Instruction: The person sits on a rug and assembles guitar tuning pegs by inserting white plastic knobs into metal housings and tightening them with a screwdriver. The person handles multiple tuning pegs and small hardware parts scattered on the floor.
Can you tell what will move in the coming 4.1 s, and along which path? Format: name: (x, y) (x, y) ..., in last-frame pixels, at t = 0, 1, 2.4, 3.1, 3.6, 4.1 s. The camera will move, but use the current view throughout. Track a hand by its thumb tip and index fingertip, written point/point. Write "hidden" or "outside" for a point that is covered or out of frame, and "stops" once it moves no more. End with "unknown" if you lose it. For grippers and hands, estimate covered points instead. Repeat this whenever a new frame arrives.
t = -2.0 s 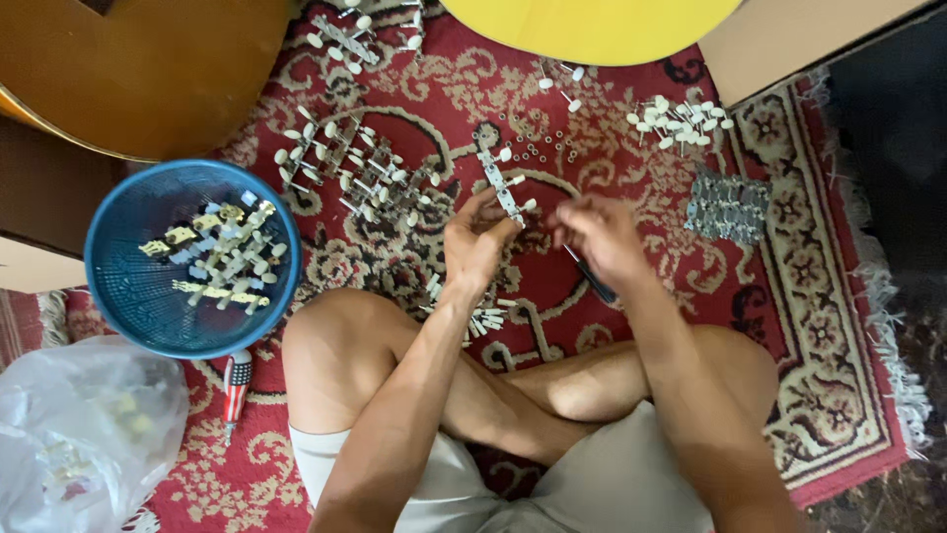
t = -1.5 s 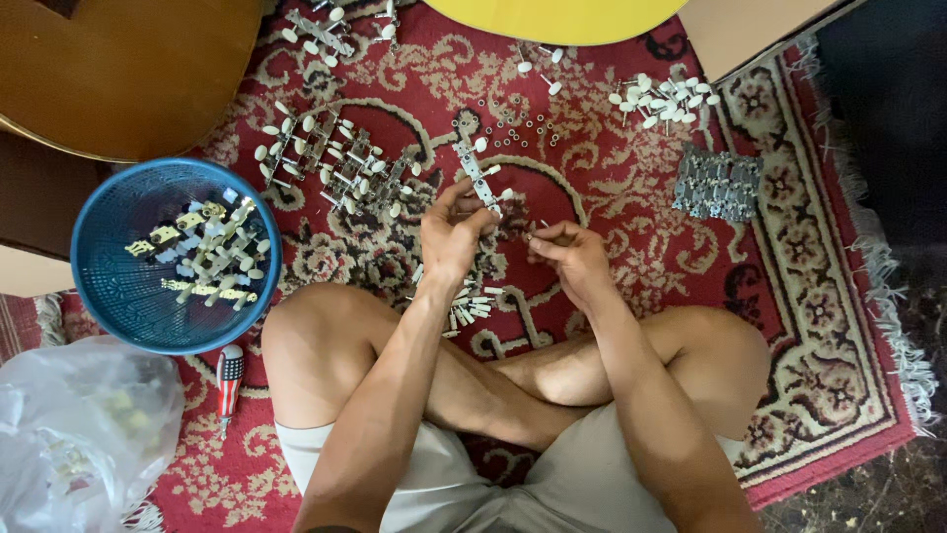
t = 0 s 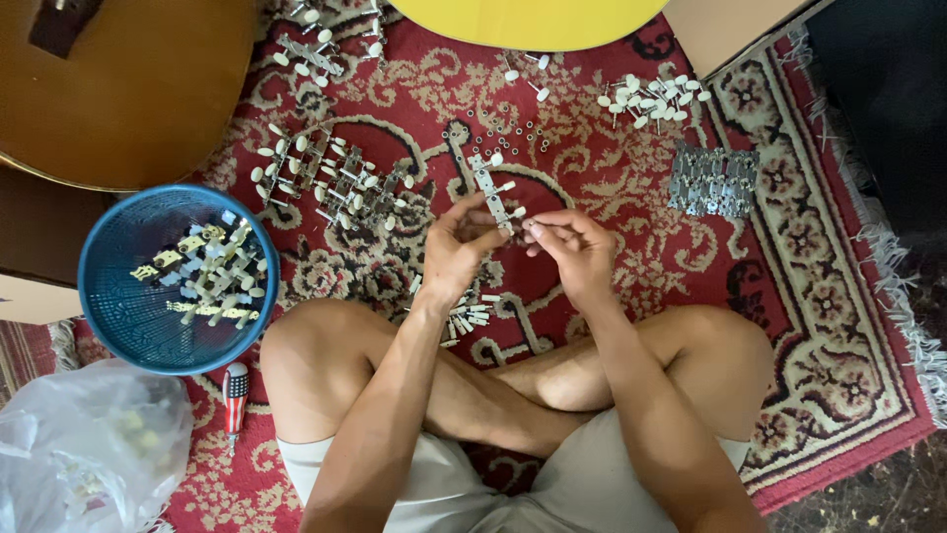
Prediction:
metal tuning peg strip with three white knobs: (493, 195) (498, 201) (507, 206) (506, 206) (504, 212) (471, 193)
left hand: (508, 234)/(487, 196) (506, 221)/(499, 209) (516, 230)/(509, 219) (517, 234)/(508, 223) (514, 230)/(503, 219) (482, 212)/(475, 204)
right hand: (534, 230)/(532, 218) (516, 239)/(512, 234) (522, 245)/(536, 250) (520, 249)/(529, 245) (531, 245)/(532, 245) (521, 239)/(524, 242)

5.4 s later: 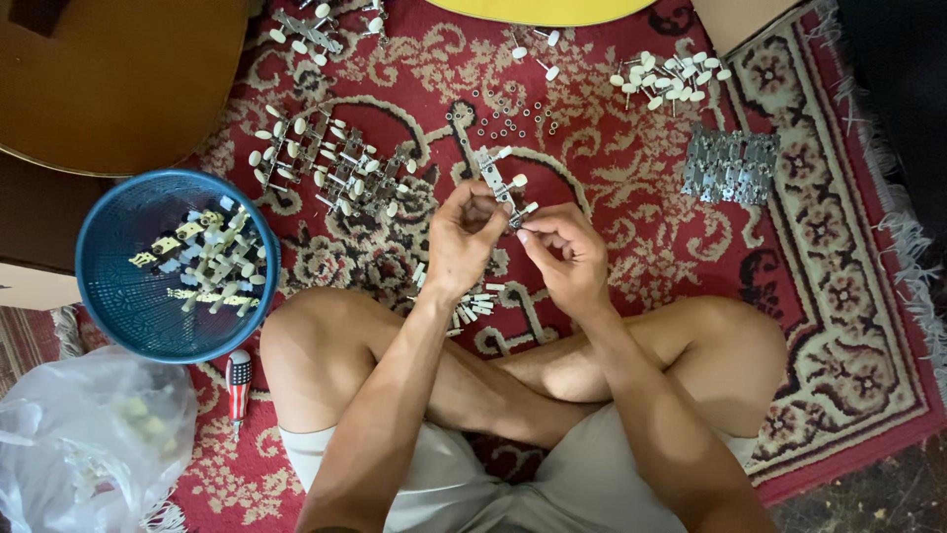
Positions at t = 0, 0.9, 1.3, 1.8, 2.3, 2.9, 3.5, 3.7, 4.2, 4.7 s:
metal tuning peg strip with three white knobs: (499, 187) (513, 192) (509, 194) (508, 199) (505, 199) (514, 207) stops
black-handled screwdriver: hidden hidden hidden (574, 243) (592, 212) (593, 213) (561, 224) (558, 225) (548, 230) (550, 233)
left hand: (507, 211)/(496, 202) (520, 221)/(515, 210) (516, 222)/(507, 212) (515, 218)/(507, 211) (510, 217)/(501, 210) (521, 225)/(514, 217) stops
right hand: (522, 235)/(525, 228) (523, 235)/(528, 231) (525, 234)/(529, 230) (568, 213)/(565, 223) (584, 238)/(589, 216) (589, 219)/(607, 199) (554, 227)/(571, 203) (551, 228)/(569, 201) (552, 237)/(570, 206) (555, 236)/(562, 219)

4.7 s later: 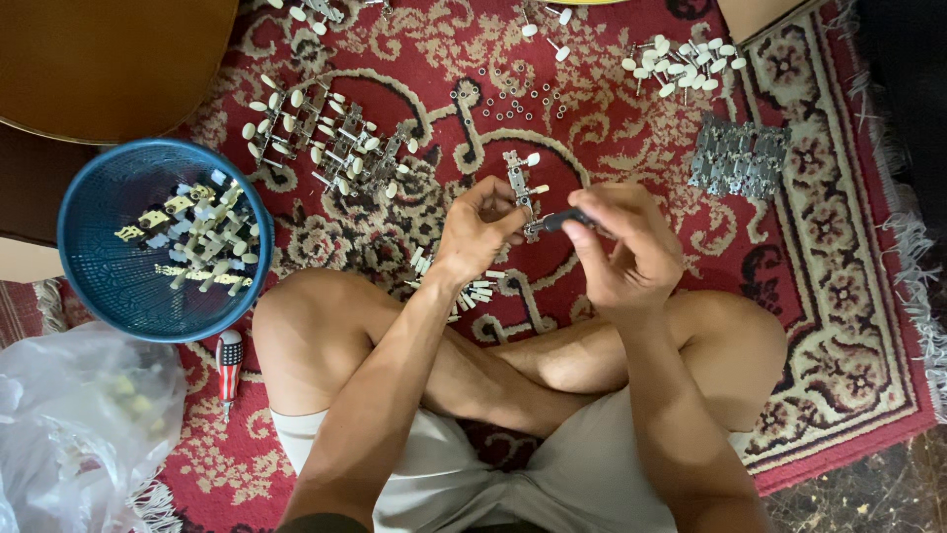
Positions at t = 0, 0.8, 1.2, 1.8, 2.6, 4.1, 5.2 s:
metal tuning peg strip with three white knobs: (521, 194) (522, 195) (522, 194) (520, 192) (502, 183) (507, 187) (518, 206)
black-handled screwdriver: (562, 221) (561, 222) (559, 224) (562, 220) (550, 235) (556, 240) (555, 256)
left hand: (527, 217)/(518, 207) (528, 215)/(520, 204) (525, 215)/(519, 205) (527, 215)/(519, 204) (509, 212)/(504, 202) (512, 216)/(506, 204) (514, 233)/(510, 222)
right hand: (568, 224)/(576, 207) (567, 223)/(576, 211) (566, 224)/(577, 209) (574, 223)/(576, 208) (559, 237)/(550, 231) (553, 247)/(564, 239) (550, 269)/(563, 251)

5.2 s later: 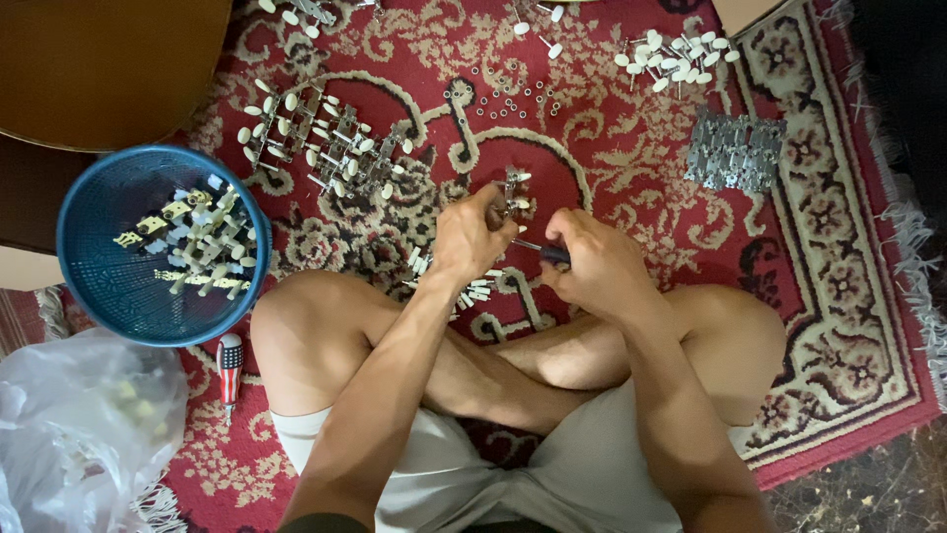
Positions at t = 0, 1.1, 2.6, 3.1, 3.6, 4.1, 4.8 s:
metal tuning peg strip with three white knobs: (512, 203) (505, 218) (505, 218) (504, 218) (510, 217) (512, 202) (496, 213)
left hand: (508, 230)/(504, 219) (506, 245)/(499, 234) (504, 247)/(497, 238) (505, 245)/(497, 236) (513, 239)/(507, 230) (517, 210)/(506, 207) (507, 180)/(498, 210)
right hand: (545, 265)/(557, 247) (536, 281)/(550, 260) (539, 278)/(552, 264) (536, 281)/(552, 264) (552, 271)/(559, 253) (549, 250)/(551, 248) (536, 255)/(541, 234)

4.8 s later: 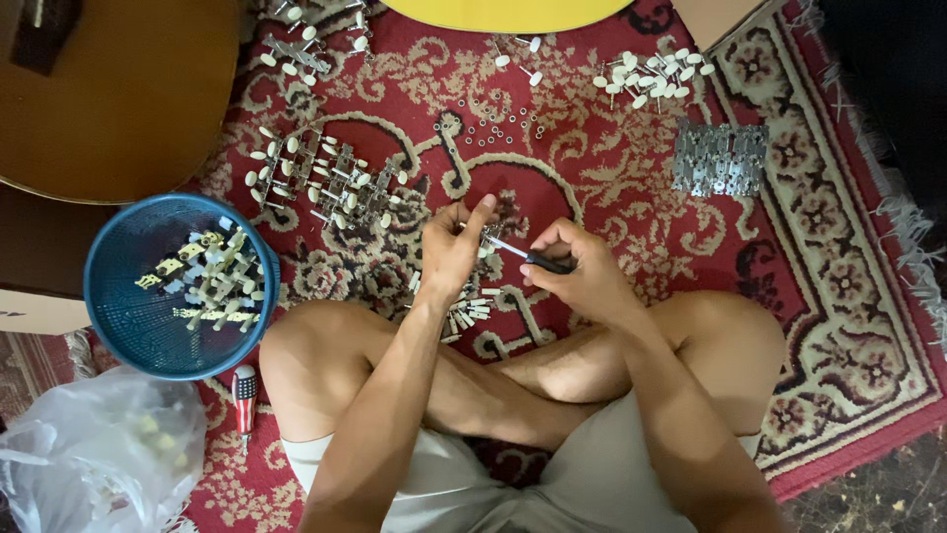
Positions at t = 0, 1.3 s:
metal tuning peg strip with three white knobs: (485, 235) (474, 217)
left hand: (493, 204)/(488, 233) (479, 196)/(481, 201)

